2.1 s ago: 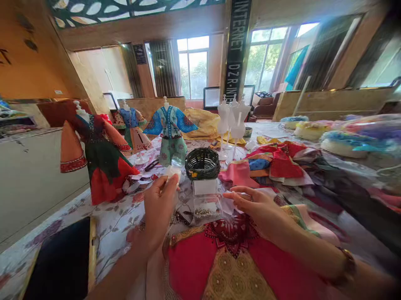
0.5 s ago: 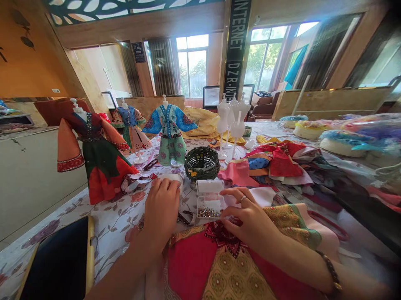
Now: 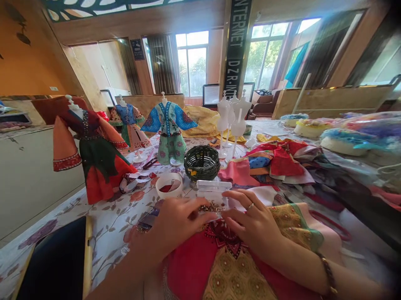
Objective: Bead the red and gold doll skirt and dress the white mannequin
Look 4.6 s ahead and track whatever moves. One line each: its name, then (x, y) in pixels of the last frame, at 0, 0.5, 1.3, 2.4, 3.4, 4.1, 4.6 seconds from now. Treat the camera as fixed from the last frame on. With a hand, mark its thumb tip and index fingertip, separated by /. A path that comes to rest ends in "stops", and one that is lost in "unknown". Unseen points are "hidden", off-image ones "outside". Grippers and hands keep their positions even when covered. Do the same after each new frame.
left hand: (216, 214)/(208, 207) (213, 217)/(209, 205) (209, 219)/(211, 215) (213, 220)/(211, 217) (216, 211)/(213, 216) (210, 197)/(210, 201) (206, 193)/(206, 202)
right hand: (226, 212)/(223, 215) (226, 214)/(223, 218) (227, 216)/(224, 221) (225, 217)/(225, 220) (227, 216)/(224, 221) (219, 215)/(219, 213) (222, 201)/(219, 205)

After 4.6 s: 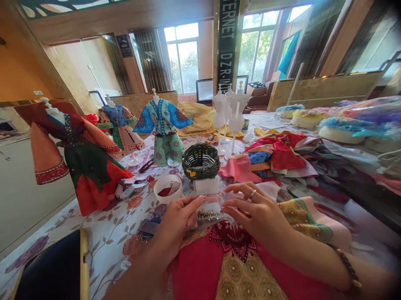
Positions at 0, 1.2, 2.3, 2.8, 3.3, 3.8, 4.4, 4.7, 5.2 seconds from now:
left hand: (208, 195)/(209, 205) (211, 197)/(211, 201) (212, 200)/(213, 203) (207, 197)/(209, 200) (208, 203)/(208, 207) (206, 201)/(207, 207) (208, 201)/(208, 196) (206, 203)/(210, 201) (206, 203)/(212, 208)
right hand: (225, 203)/(222, 207) (213, 198)/(209, 198) (220, 198)/(211, 201) (214, 191)/(214, 196) (214, 186)/(214, 191) (211, 190)/(210, 196) (206, 199)/(203, 207) stops

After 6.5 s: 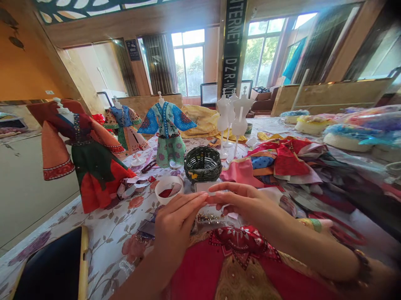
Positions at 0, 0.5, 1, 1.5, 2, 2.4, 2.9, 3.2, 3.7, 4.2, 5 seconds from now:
left hand: (201, 203)/(211, 197) (204, 202)/(208, 196) (209, 211)/(209, 206) (206, 203)/(206, 200) (204, 201)/(206, 204) (199, 199)/(204, 206) (194, 203)/(201, 207) (195, 201)/(201, 200) (195, 200)/(201, 202) (194, 199)/(200, 206) (206, 209)/(212, 220)
right hand: (212, 194)/(208, 194) (211, 196)/(207, 193) (210, 204)/(210, 191) (212, 192)/(208, 187) (216, 187)/(208, 185) (219, 189)/(210, 180) (219, 192)/(210, 188) (218, 197)/(208, 187) (219, 195)/(208, 185) (218, 195)/(206, 188) (222, 206)/(216, 214)

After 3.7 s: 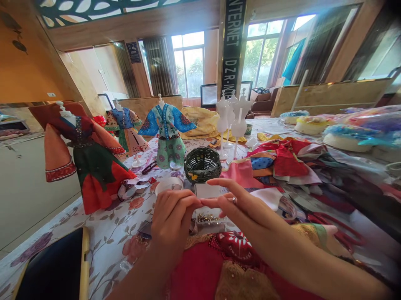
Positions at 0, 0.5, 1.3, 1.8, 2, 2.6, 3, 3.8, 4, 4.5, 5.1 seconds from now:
red and gold doll skirt: (239, 271) (239, 271) (239, 271) (239, 271) (239, 271) (239, 271) (239, 271) (262, 295) (263, 294) outside (264, 295)
left hand: (195, 201)/(201, 203) (193, 200)/(200, 206) (205, 210)/(211, 221) (210, 215)/(215, 226) (210, 215)/(215, 226) (211, 210)/(207, 216) (226, 229)/(223, 226) (223, 255)/(234, 264) (222, 253)/(236, 262) (243, 271)/(243, 261) (231, 254)/(237, 247)
right hand: (217, 196)/(207, 186) (217, 196)/(206, 189) (221, 207)/(215, 215) (222, 217)/(216, 220) (222, 218)/(218, 223) (225, 207)/(220, 225) (214, 220)/(217, 227) (245, 192)/(249, 194) (252, 180)/(254, 184) (299, 244)/(293, 241) (324, 290)/(293, 242)

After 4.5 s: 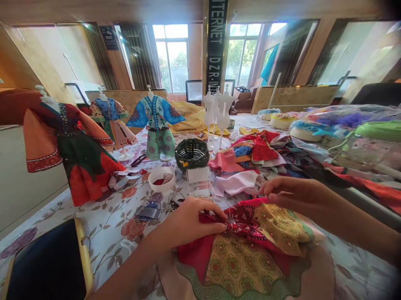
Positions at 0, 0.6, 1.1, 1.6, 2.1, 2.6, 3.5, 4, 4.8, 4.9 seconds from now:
red and gold doll skirt: (243, 246) (244, 246) (234, 240) (232, 245) (233, 252) (228, 254) stops
left hand: (228, 229)/(228, 223) (219, 220)/(223, 215) (211, 209)/(224, 210) (236, 258)/(244, 236) (231, 285)/(249, 246) (231, 292)/(242, 239) (231, 291)/(240, 237) (230, 290)/(239, 240) (229, 287)/(239, 234) (230, 288)/(238, 234)
right hand: (266, 199)/(263, 201) (283, 233)/(264, 204) (258, 193)/(243, 172) (243, 226)/(243, 237) (233, 245)/(234, 256) (232, 249)/(231, 256) (233, 251)/(233, 258) (234, 247)/(230, 256) (232, 244)/(232, 258) (231, 244)/(231, 255)

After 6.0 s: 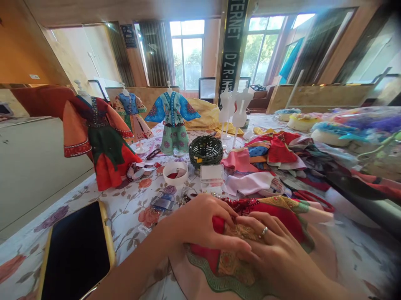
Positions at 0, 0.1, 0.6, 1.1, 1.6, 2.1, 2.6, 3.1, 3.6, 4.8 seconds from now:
white tape roll: (175, 173) (175, 173) (175, 173) (178, 169) (190, 158) (213, 169) (213, 167) (214, 169) (210, 169) (215, 172)
left hand: (250, 245)/(238, 240) (242, 220)/(235, 227) (184, 170)/(186, 169) (178, 175)/(180, 177) (193, 165)/(194, 166) (218, 188)/(219, 179) (212, 187)/(213, 172) (215, 191)/(227, 187) (220, 184)/(218, 195) (223, 204)/(229, 182)
right hand: (244, 244)/(232, 245) (243, 252)/(237, 253) (246, 262)/(238, 259) (239, 233)/(235, 244) (233, 172)/(227, 166) (226, 168)/(225, 165) (235, 183)/(225, 190) (240, 182)/(226, 188) (239, 182)/(226, 181) (236, 175)/(237, 182)

